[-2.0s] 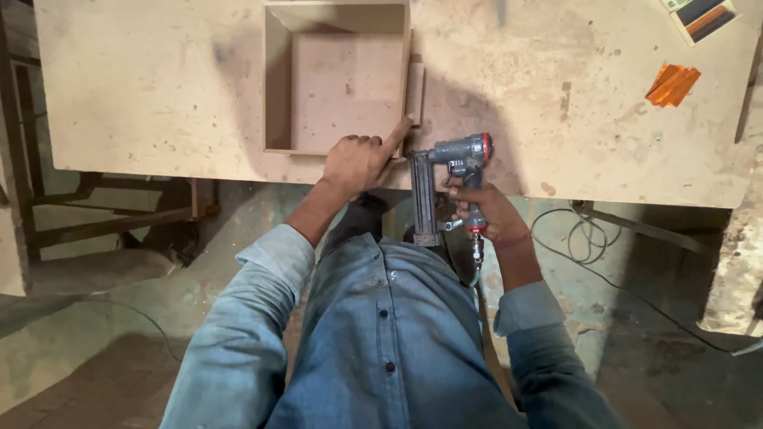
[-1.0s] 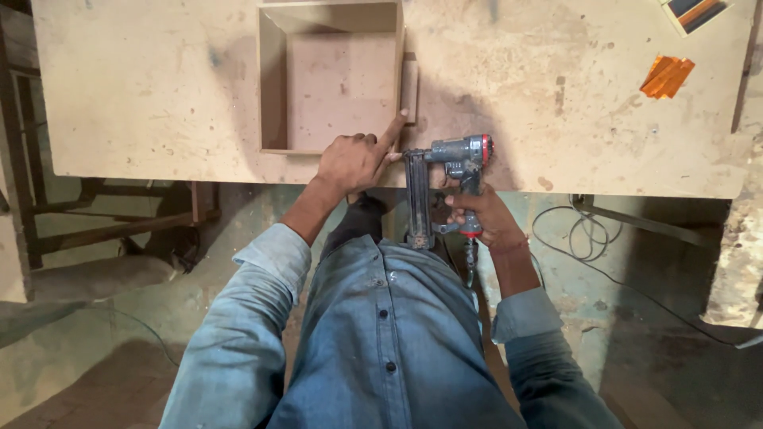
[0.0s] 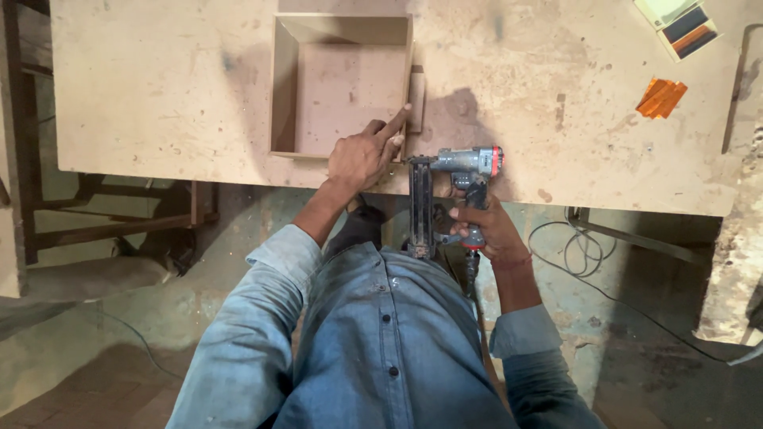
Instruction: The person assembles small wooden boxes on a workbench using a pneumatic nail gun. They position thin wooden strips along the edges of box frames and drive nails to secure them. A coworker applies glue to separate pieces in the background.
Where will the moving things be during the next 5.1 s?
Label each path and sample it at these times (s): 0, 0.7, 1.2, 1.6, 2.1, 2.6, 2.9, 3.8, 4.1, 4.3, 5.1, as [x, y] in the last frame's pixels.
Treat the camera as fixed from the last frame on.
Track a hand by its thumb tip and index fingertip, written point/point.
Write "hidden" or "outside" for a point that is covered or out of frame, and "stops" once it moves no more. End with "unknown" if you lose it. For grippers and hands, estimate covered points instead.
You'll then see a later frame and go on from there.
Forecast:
gray and red pneumatic nail gun: [452, 187] [428, 218] [426, 213] [426, 214] [423, 214] [422, 212] [427, 215] [499, 118] [477, 93] [471, 98] [477, 101]
open wooden box frame: [341, 87] [348, 91] [348, 91] [348, 91] [348, 91] [348, 91] [348, 91] [360, 136] [348, 137] [352, 133] [355, 131]
left hand: [396, 145]/[405, 105] [403, 207]/[396, 211] [405, 207]/[397, 202] [402, 208]/[395, 200] [400, 208]/[391, 197] [400, 207]/[390, 196] [396, 206]/[394, 204] [445, 51]/[419, 51] [426, 55]/[417, 62] [426, 60]/[417, 59] [432, 63]/[417, 63]
right hand: [454, 214]/[453, 195] [410, 257]/[422, 208] [414, 254]/[424, 209] [411, 256]/[425, 209] [410, 258]/[419, 208] [408, 256]/[419, 210] [425, 248]/[431, 203] [510, 124]/[508, 120] [483, 100]/[473, 98] [481, 111]/[469, 108] [481, 113]/[478, 106]

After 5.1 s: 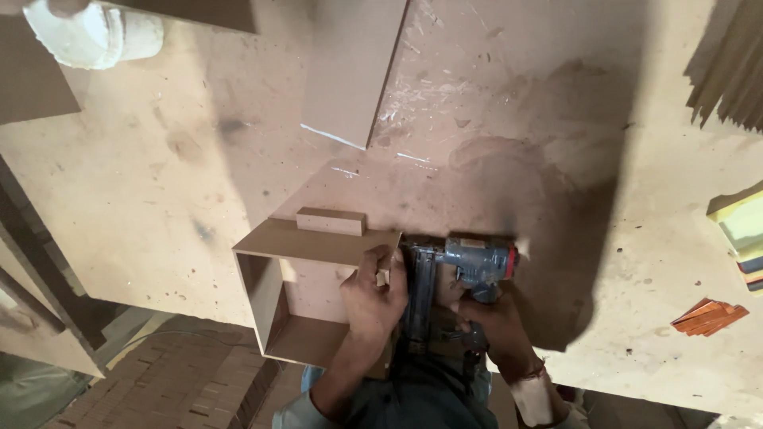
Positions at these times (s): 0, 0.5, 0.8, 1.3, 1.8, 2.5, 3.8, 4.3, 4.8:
gray and red pneumatic nail gun: [455, 284] [461, 288] [461, 298] [478, 279] [477, 184] [468, 169] [480, 187] [505, 183] [452, 198]
open wooden box frame: [317, 296] [322, 289] [326, 286] [328, 285] [342, 277] [346, 267] [348, 271] [301, 267] [321, 280]
left hand: [397, 255]/[382, 245] [393, 273]/[368, 244] [394, 270]/[373, 244] [399, 270]/[369, 238] [427, 265]/[363, 236] [435, 260]/[375, 227] [438, 264]/[378, 229] [326, 244]/[260, 229] [283, 232]/[274, 196]
right hand: [457, 306]/[456, 290] [458, 311]/[459, 301] [456, 321]/[458, 302] [475, 301]/[479, 289] [493, 190]/[492, 183] [485, 170]/[487, 168] [501, 191]/[502, 184] [520, 204]/[517, 181] [454, 227]/[467, 207]

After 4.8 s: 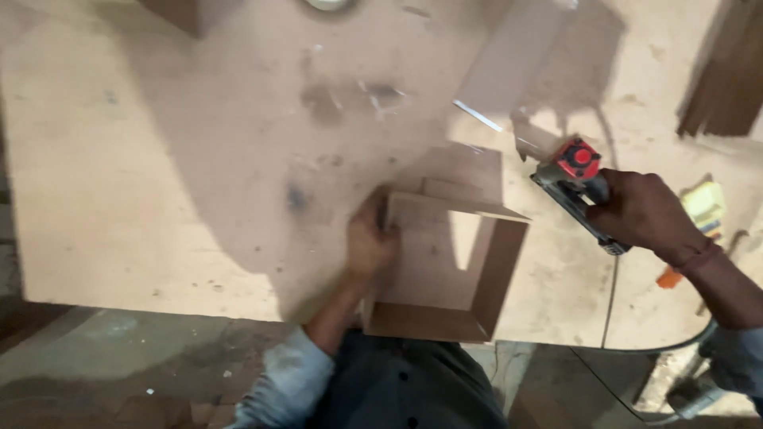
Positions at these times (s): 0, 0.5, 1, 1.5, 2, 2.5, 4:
gray and red pneumatic nail gun: [578, 191] [467, 133] [442, 125] [443, 133] [455, 136] [461, 141] [318, 208]
open wooden box frame: [441, 267] [437, 228] [455, 215] [455, 223] [426, 242] stops
left hand: [388, 221]/[384, 183] [389, 173]/[384, 162] [400, 177]/[395, 170] [401, 184]/[384, 167] [376, 176]/[347, 152] [366, 175]/[345, 153] [286, 180]/[297, 159]
right hand: [584, 213]/[589, 198] [480, 143]/[482, 135] [456, 125]/[447, 118] [463, 130]/[448, 113] [473, 139]/[457, 136] [482, 144]/[468, 134] [271, 217]/[330, 201]

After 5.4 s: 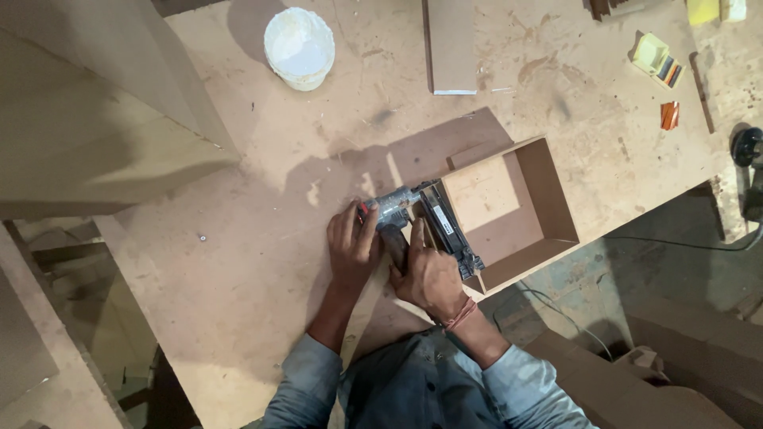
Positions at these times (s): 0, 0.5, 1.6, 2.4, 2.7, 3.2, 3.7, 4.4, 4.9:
gray and red pneumatic nail gun: [420, 225] [430, 240] [561, 334] [454, 317] [451, 316] [457, 319] [462, 326] [465, 324] [448, 323]
open wooden box frame: [501, 217] [501, 217] [501, 217] [470, 214] [468, 212] [471, 215] [476, 222] [484, 224] [481, 228]
left hand: [373, 227]/[373, 204] [377, 230]/[363, 207] [452, 275]/[483, 268] [450, 277]/[484, 271] [447, 273]/[484, 267] [449, 278]/[486, 269] [463, 281]/[482, 270] [477, 277]/[486, 268] [427, 284]/[430, 269]
right hand: [392, 267]/[427, 218] [405, 288]/[442, 224] [553, 365]/[574, 333] [451, 332]/[448, 317] [448, 331]/[445, 315] [452, 340]/[450, 322] [458, 345]/[455, 326] [459, 343]/[458, 325] [439, 349]/[456, 314]

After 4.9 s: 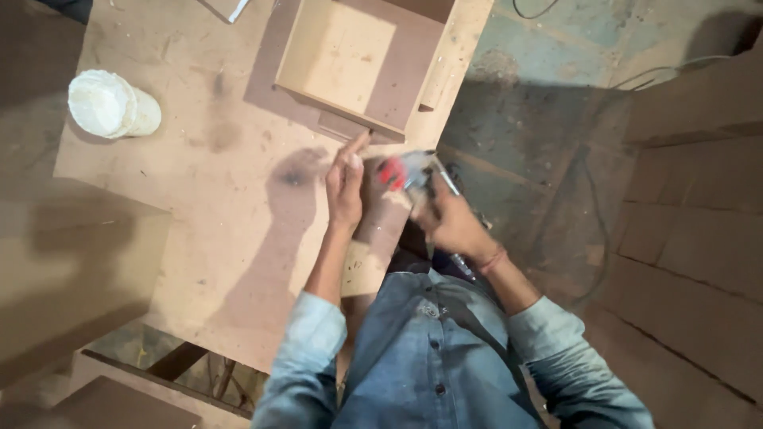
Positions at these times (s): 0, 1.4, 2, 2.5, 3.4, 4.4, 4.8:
gray and red pneumatic nail gun: [420, 185] [410, 183] [411, 169] [444, 158] outside hidden hidden
open wooden box frame: [364, 60] [364, 60] [364, 60] [364, 60] [364, 60] outside hidden
left hand: [360, 159]/[366, 140] [388, 174]/[378, 162] [386, 161]/[375, 149] [392, 139]/[374, 108] [340, 41]/[301, 38] [211, 35]/outside unknown
right hand: [416, 216]/[431, 169] [400, 225]/[418, 181] [400, 214]/[414, 166] [452, 191]/[468, 138] outside outside unknown

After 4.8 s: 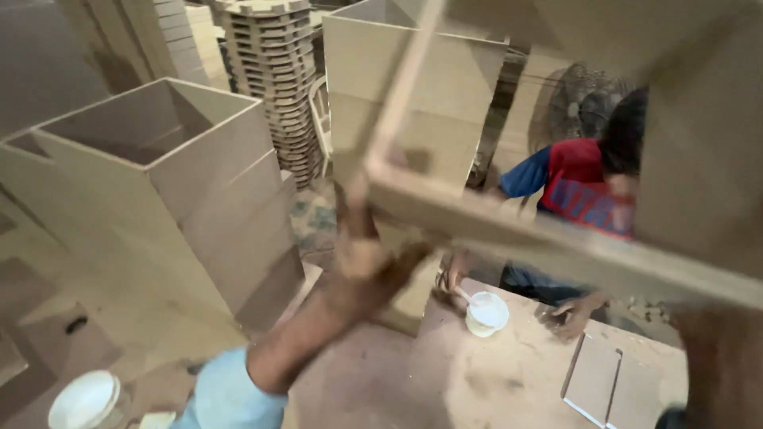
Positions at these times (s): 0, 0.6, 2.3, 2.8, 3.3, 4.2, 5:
open wooden box frame: [572, 155] outside hidden hidden hidden hidden hidden
left hand: [431, 246]/[396, 189] outside [382, 374]/[378, 370] unknown
right hand: [584, 244]/[594, 207] outside [577, 425]/[577, 385] [753, 422]/outside outside outside [631, 392]/[658, 402]

